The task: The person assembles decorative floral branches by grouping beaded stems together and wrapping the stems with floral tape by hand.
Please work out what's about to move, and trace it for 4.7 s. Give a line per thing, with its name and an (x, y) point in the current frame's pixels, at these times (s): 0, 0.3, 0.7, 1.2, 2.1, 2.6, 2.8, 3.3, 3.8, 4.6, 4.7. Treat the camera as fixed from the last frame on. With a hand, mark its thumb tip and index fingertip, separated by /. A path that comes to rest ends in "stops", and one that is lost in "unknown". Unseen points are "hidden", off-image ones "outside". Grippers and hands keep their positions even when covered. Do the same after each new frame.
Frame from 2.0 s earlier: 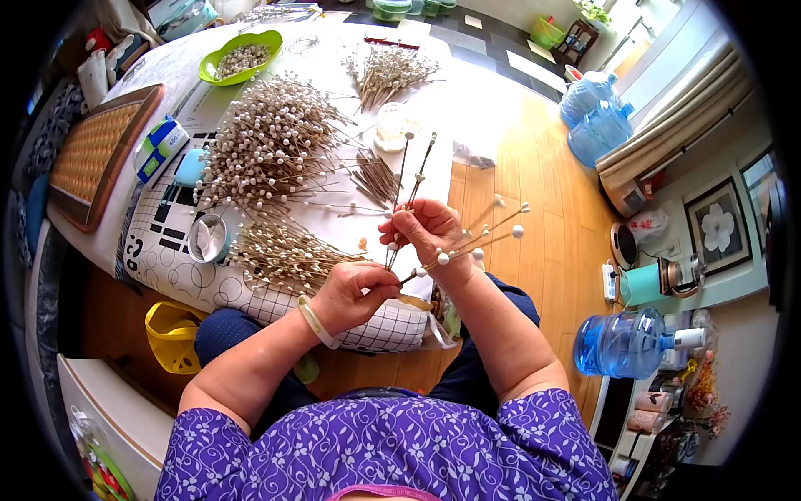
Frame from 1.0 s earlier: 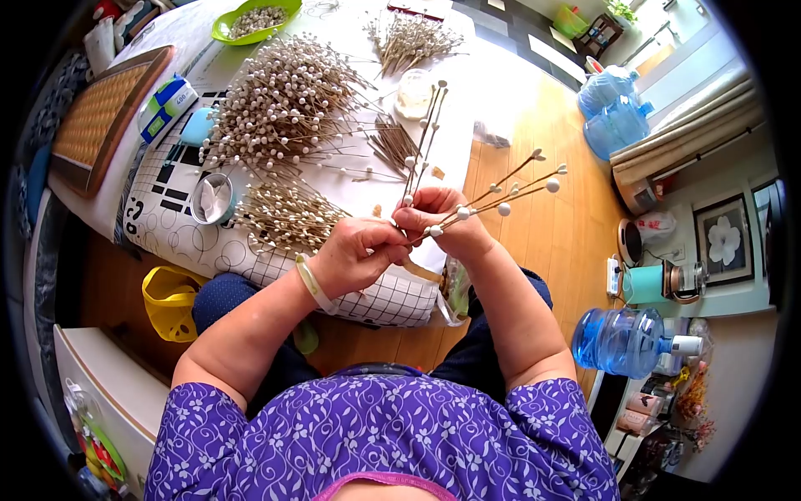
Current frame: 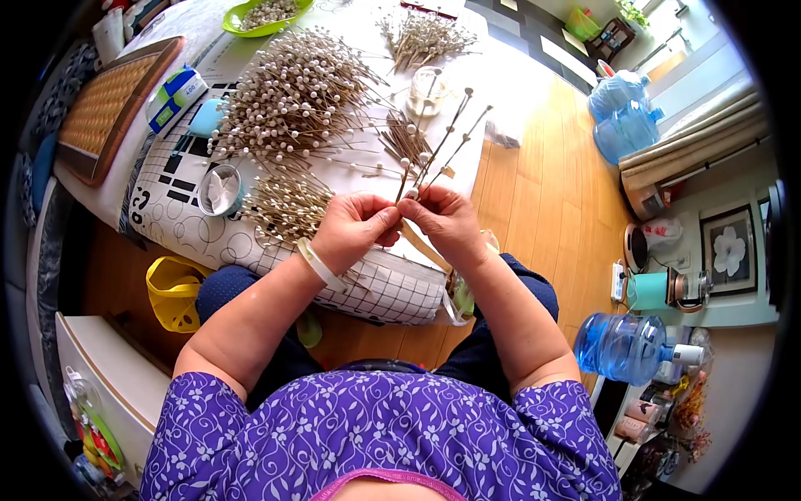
bunch of white-beaded stems: (428, 153) (431, 154) (435, 157) (437, 154) (391, 116) (381, 112) (377, 109) (375, 108) (369, 105) (346, 95) (349, 99)
tan floral tape strip: (425, 250) (424, 250) (426, 254) (428, 252) (400, 226) (394, 223) (394, 221) (394, 219) (387, 216) (379, 205) (382, 210)
left hand: (396, 209)/(402, 214) (398, 212)/(402, 217) (401, 219)/(405, 223) (404, 223)/(407, 219) (358, 187)/(365, 180) (354, 186)/(361, 178) (353, 182)/(361, 174) (351, 179)/(359, 171) (348, 176)/(356, 168) (340, 168)/(348, 157) (342, 169)/(351, 162)
right hand: (406, 202)/(408, 209) (425, 184)/(421, 185) (428, 183)/(426, 190) (425, 179)/(424, 187) (438, 141)/(443, 145) (432, 140)/(435, 142) (427, 135)/(435, 137) (423, 134)/(427, 133) (464, 81)/(458, 78) (464, 79)/(467, 85) (454, 123)/(452, 123)

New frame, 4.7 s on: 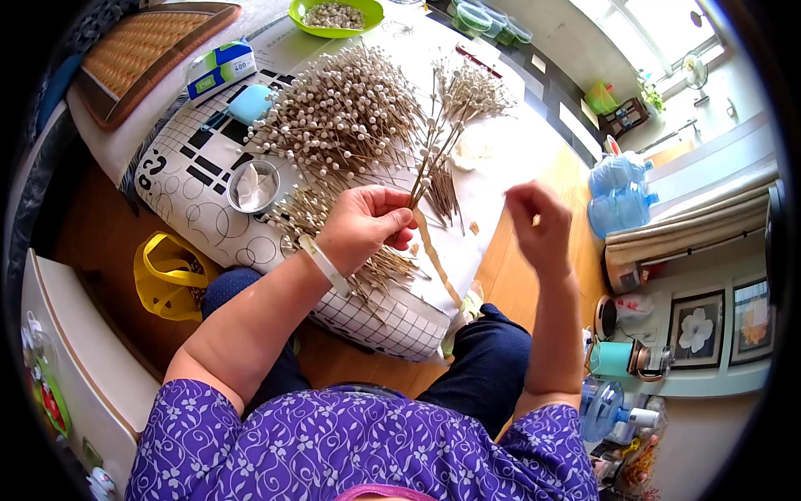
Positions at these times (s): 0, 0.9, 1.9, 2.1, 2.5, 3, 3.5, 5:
thin brown stick: hidden hidden hidden (489, 147) (498, 148) hidden hidden (454, 220)
right hand: (513, 198)/(512, 198) (521, 186)/(519, 185) (490, 147)/(487, 149) (508, 144)/(507, 146) (522, 153)/(519, 156) (477, 135)/(477, 136) (500, 139)/(500, 140) (473, 225)/(472, 228)

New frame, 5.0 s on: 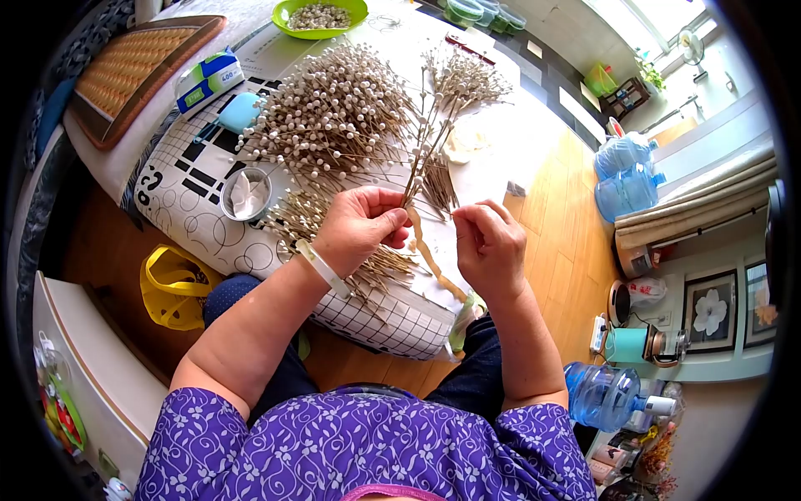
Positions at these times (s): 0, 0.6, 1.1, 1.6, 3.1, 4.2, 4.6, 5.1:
bunch of white-beaded stems: (424, 144) (433, 144) (449, 171) (463, 181) (478, 184) (467, 177) (470, 177) (481, 195)
tan floral tape strip: (432, 263) (434, 259) (434, 278) (441, 282) (440, 276) (442, 268) (434, 260) (434, 266)
thin brown stick: (446, 213) (489, 148) (436, 207) hidden hidden hidden hidden hidden
left hand: (404, 212)/(410, 204) (408, 215)/(413, 208) (414, 238)/(423, 230) (422, 243)/(430, 236) (416, 236)/(424, 231) (408, 224)/(414, 215) (406, 216)/(412, 211) (411, 229)/(424, 222)
right hand: (465, 217)/(465, 220) (499, 146)/(502, 150) (458, 202)/(445, 200) (456, 201)/(450, 209) (441, 204)/(443, 205) (420, 225)/(415, 228) (426, 220)/(418, 221) (432, 222)/(423, 230)

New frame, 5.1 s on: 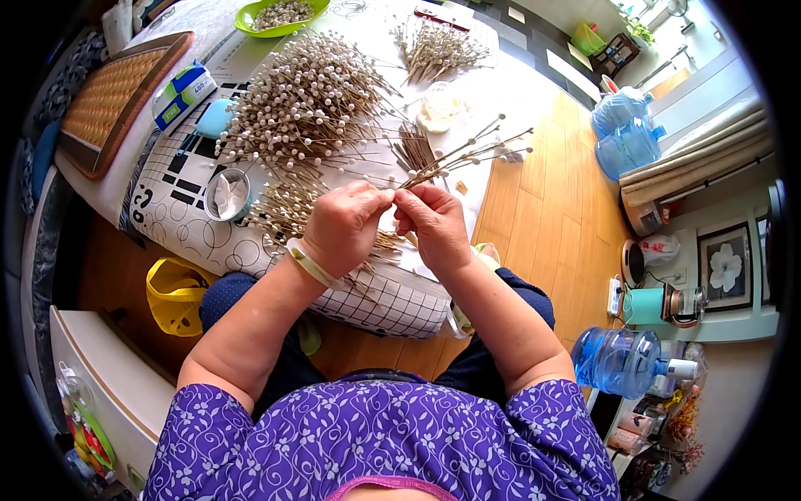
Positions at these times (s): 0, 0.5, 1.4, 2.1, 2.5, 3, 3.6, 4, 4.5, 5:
bunch of white-beaded stems: (451, 158) (442, 155) (431, 147) (432, 144) (432, 143) (438, 151) (431, 142) (441, 147) (434, 150) (429, 144)
left hand: (381, 203)/(392, 194) (381, 209)/(384, 205) (390, 211)/(391, 217) (389, 211)/(386, 212) (394, 209)/(400, 216) (374, 205)/(371, 208) (390, 203)/(399, 227) (389, 210)/(387, 215) (383, 202)/(377, 205) (391, 203)/(394, 214)

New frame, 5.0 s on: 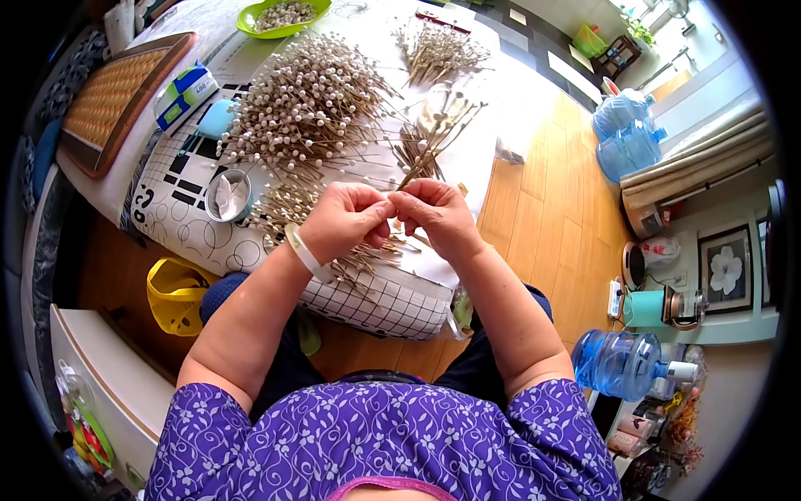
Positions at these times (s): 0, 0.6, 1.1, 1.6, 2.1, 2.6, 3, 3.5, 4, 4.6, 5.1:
bunch of white-beaded stems: (429, 147) (415, 139) (388, 148) (385, 138) (387, 137) (390, 138) (384, 137) (390, 132) (383, 136) (398, 136) (387, 130)
tan floral tape strip: hidden (436, 251) hidden hidden hidden hidden hidden hidden (386, 212) hidden hidden
left hand: (392, 205)/(394, 216) (391, 210)/(391, 210) (391, 203)/(390, 206) (395, 198)/(398, 197) (393, 202)/(393, 204) (388, 198)/(388, 198) (385, 200)/(383, 202) (387, 199)/(386, 199) (385, 193)/(385, 201) (390, 202)/(386, 203) (387, 194)/(391, 193)
right hand: (397, 197)/(397, 205) (395, 208)/(399, 212) (382, 219)/(392, 221) (386, 213)/(388, 217) (384, 217)/(389, 222) (383, 215)/(382, 220) (380, 220)/(383, 227) (381, 224)/(384, 228) (387, 220)/(389, 227) (380, 223)/(381, 223) (385, 218)/(382, 220)

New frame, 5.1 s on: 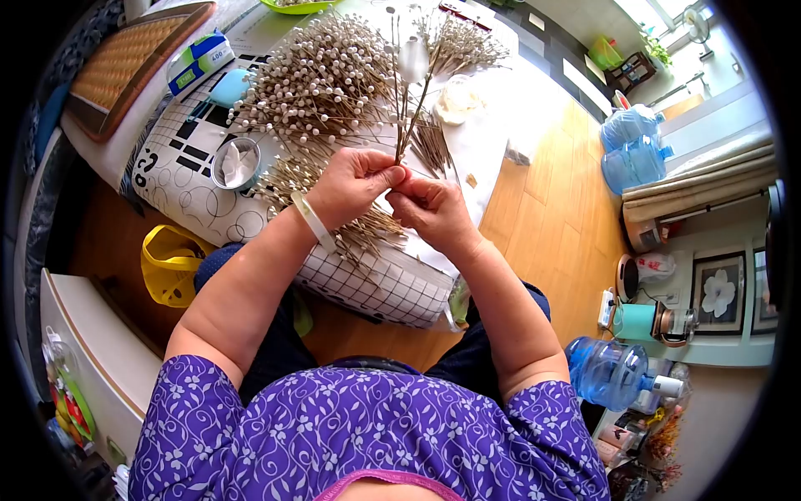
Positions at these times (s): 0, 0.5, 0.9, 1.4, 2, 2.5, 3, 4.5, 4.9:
bunch of white-beaded stems: (408, 110) (408, 107) (403, 105) (408, 107) (423, 116) (417, 121) (414, 127) (356, 100) (354, 107)
left hand: (403, 174)/(406, 174) (406, 172)/(405, 177) (405, 176)/(407, 171) (408, 185)/(410, 182) (407, 186)/(410, 185) (406, 183)/(410, 184) (415, 195)/(417, 201) (380, 144)/(385, 154) (381, 142)/(385, 153)
right hand: (397, 198)/(393, 200) (397, 202)/(398, 207) (396, 203)/(397, 211) (398, 202)/(397, 212) (406, 195)/(401, 202) (425, 191)/(419, 200) (408, 173)/(412, 186) (505, 112)/(506, 102) (423, 198)/(420, 191)

